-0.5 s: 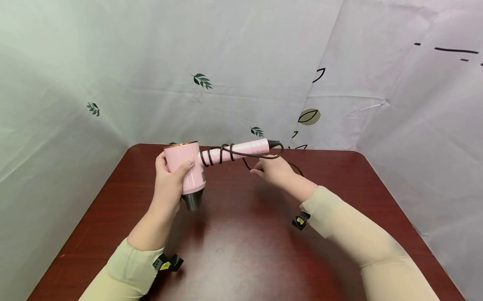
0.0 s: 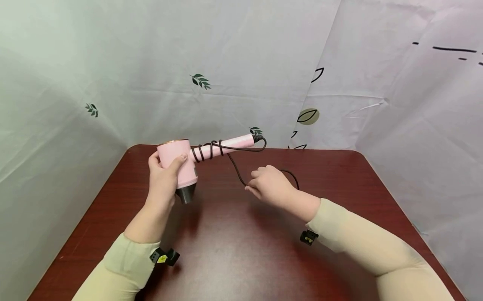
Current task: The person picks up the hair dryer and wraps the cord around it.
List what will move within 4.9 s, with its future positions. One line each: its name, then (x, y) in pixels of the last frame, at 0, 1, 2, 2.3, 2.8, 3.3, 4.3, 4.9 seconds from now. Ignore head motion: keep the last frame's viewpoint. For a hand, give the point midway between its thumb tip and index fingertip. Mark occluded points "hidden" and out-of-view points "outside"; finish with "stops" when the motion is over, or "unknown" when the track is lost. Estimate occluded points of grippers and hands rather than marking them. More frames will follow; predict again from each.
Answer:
pink hair dryer with black cord: (196, 156) (204, 175) (214, 194) (214, 197) (212, 190) (206, 177) (200, 172) (206, 175)
left hand: (170, 152) (179, 169) (191, 189) (191, 190) (186, 184) (180, 172) (177, 166) (182, 169)
right hand: (246, 191) (244, 180) (265, 171) (261, 167) (257, 167) (250, 179) (246, 190) (251, 178)

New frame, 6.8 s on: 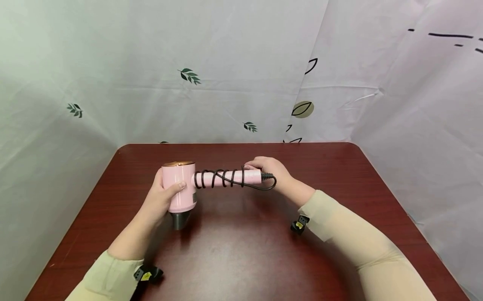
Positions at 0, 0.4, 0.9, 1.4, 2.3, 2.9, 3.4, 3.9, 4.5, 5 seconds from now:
pink hair dryer with black cord: (200, 181) (197, 175) (194, 172) (191, 173) (198, 180) (202, 189) (202, 182) (204, 181) (211, 179) (216, 181)
left hand: (175, 177) (172, 172) (168, 170) (165, 171) (172, 175) (179, 181) (178, 178) (180, 178) (194, 176) (198, 177)
right hand: (242, 171) (242, 175) (239, 180) (248, 180) (258, 171) (252, 176) (247, 173) (251, 178) (255, 174) (257, 178)

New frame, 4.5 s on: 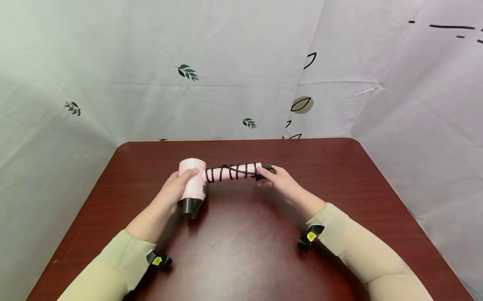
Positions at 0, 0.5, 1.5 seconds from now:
pink hair dryer with black cord: (210, 176) (215, 178) (221, 175)

